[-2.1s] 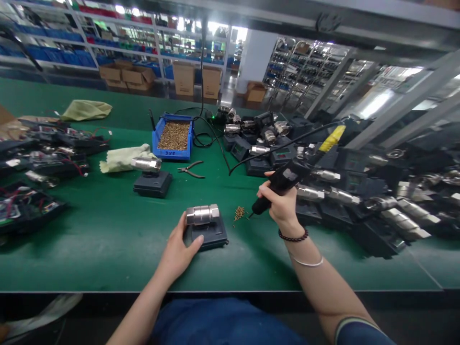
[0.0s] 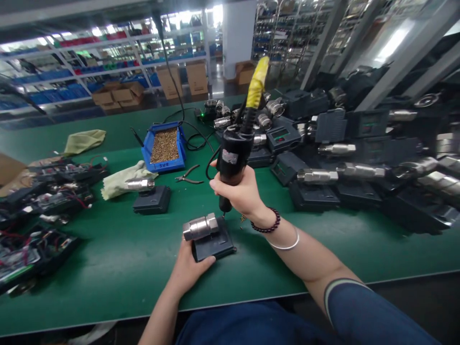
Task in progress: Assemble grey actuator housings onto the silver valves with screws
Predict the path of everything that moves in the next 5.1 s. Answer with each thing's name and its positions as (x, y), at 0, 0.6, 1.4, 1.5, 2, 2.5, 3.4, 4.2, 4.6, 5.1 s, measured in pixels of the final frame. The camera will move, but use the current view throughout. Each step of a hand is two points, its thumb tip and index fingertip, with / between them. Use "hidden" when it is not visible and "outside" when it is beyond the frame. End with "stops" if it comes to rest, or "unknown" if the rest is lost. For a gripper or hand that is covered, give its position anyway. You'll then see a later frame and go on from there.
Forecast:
black electric screwdriver with yellow tape: (232, 163) (220, 167) (300, 176) (303, 184) (266, 218) (219, 239) (194, 214) (224, 232) (268, 191) (325, 139)
grey actuator housing with silver valve: (208, 238) (209, 238) (211, 234) (211, 234) (211, 234) (211, 234) (208, 234) (225, 193) (233, 176) (230, 156)
left hand: (214, 253)/(203, 232) (212, 253)/(202, 233) (206, 260)/(207, 258) (215, 263)/(216, 259) (217, 266)/(220, 267) (205, 272)/(212, 266) (222, 261)/(211, 223) unknown
right hand: (209, 183)/(212, 171) (204, 190)/(207, 174) (255, 196)/(255, 172) (260, 202)/(261, 173) (243, 227)/(242, 187) (205, 261)/(202, 218) (164, 253)/(167, 231) (197, 343)/(182, 258) unknown

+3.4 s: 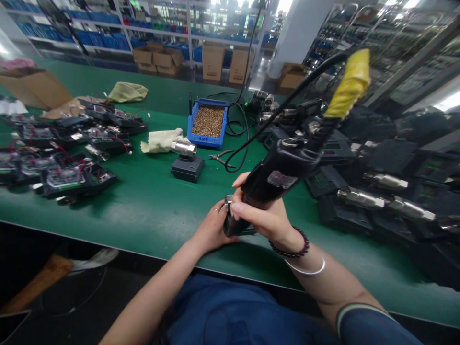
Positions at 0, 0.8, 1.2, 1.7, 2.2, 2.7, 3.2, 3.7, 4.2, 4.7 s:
black electric screwdriver with yellow tape: (270, 182) (318, 202) (377, 180) outside (301, 149) (301, 150) (446, 156) outside (340, 180) (324, 182)
grey actuator housing with silver valve: (234, 211) (258, 181) (268, 168) (273, 149) stops
grey actuator housing with silver valve: (187, 162) (187, 162) (187, 162) (187, 162) (183, 161) (230, 207) (252, 210) (250, 211) (245, 213) (245, 216)
right hand: (229, 206)/(232, 189) (317, 272)/(273, 211) unknown

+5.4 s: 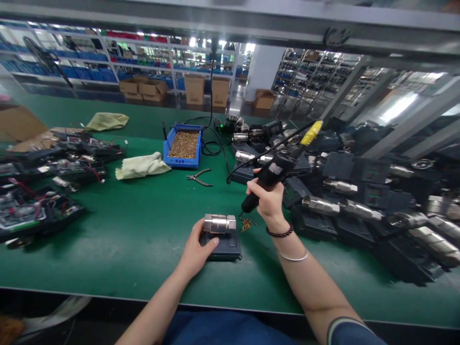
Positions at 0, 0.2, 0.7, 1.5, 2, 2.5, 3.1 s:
black electric screwdriver with yellow tape: (270, 177) (330, 178) (329, 217) (256, 224) (225, 166) (212, 170) (264, 172)
left hand: (213, 238)/(209, 221) (205, 241)/(205, 235) (236, 254)/(237, 253) (213, 255)/(216, 251) (234, 264)/(233, 264) (235, 265)/(234, 263) (226, 262)/(228, 261)
right hand: (248, 182)/(254, 173) (284, 184)/(292, 171) (320, 220)/(325, 186) (247, 237)/(249, 202) (207, 175)/(212, 162) (195, 186)/(201, 174) (246, 178)/(253, 154)

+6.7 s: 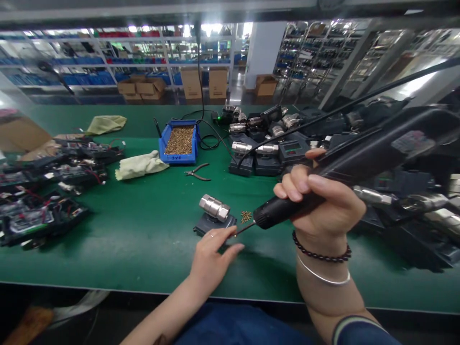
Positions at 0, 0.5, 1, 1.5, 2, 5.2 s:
black electric screwdriver with yellow tape: (345, 168) (354, 181) (356, 189) (317, 174) (255, 166) (290, 209)
grey actuator housing with silver valve: (215, 217) (215, 217) (215, 217) (216, 218) (215, 220) (271, 171)
left hand: (236, 239)/(237, 231) (237, 236)/(237, 239) (234, 234)/(233, 240) (233, 241)/(228, 237) (224, 245)/(223, 229) (149, 244)/(152, 236)
right hand: (304, 178)/(309, 161) (304, 192)/(315, 168) (302, 204)/(311, 178) (257, 197)/(262, 175) (230, 183)/(237, 176) (199, 228)/(200, 213)

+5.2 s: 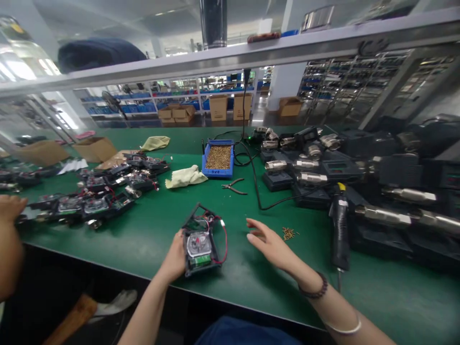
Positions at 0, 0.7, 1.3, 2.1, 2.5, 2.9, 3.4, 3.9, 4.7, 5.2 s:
grey actuator housing with wiring and display cover: (201, 245) (231, 245) (250, 246) (264, 248) (268, 247) (265, 241) (265, 242) (273, 247) (261, 263) (263, 261)
left hand: (199, 244)/(199, 237) (215, 237)/(225, 233) (243, 265)/(234, 244) (265, 222)/(266, 217) (266, 231)/(269, 234) (277, 266)/(282, 270) (263, 258)/(265, 240) (263, 261)/(270, 243) (260, 274)/(225, 240) (237, 259)/(240, 238)
right hand: (246, 234)/(243, 221) (268, 212)/(242, 228) (274, 215)/(258, 214) (277, 217)/(262, 221) (277, 218)/(264, 222) (276, 219)/(263, 220) (279, 218)/(265, 216) (291, 235)/(275, 222) (267, 284)/(257, 246) (270, 287)/(264, 248)

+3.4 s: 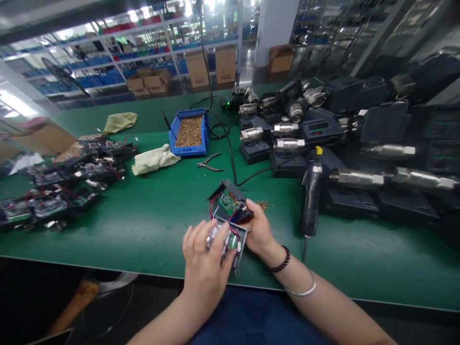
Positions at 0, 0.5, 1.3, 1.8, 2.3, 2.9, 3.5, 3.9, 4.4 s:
grey actuator housing with wiring and display cover: (229, 226) (235, 231) (226, 246) (225, 247) (228, 248) (222, 250) (223, 248) (223, 249) (225, 261)
left hand: (226, 242)/(227, 225) (227, 245)/(234, 226) (229, 253)/(193, 227) (200, 247)/(205, 224) (229, 252)/(235, 228) (212, 237)/(217, 210) (213, 277)/(213, 215) (204, 248)/(210, 219) (213, 259)/(210, 228)
right hand: (244, 199)/(232, 198) (249, 220)/(236, 206) (230, 266)/(218, 232) (232, 270)/(223, 236) (233, 275)/(228, 238) (229, 275)/(217, 242) (235, 269)/(214, 237) (235, 271)/(213, 239) (227, 266)/(225, 240)

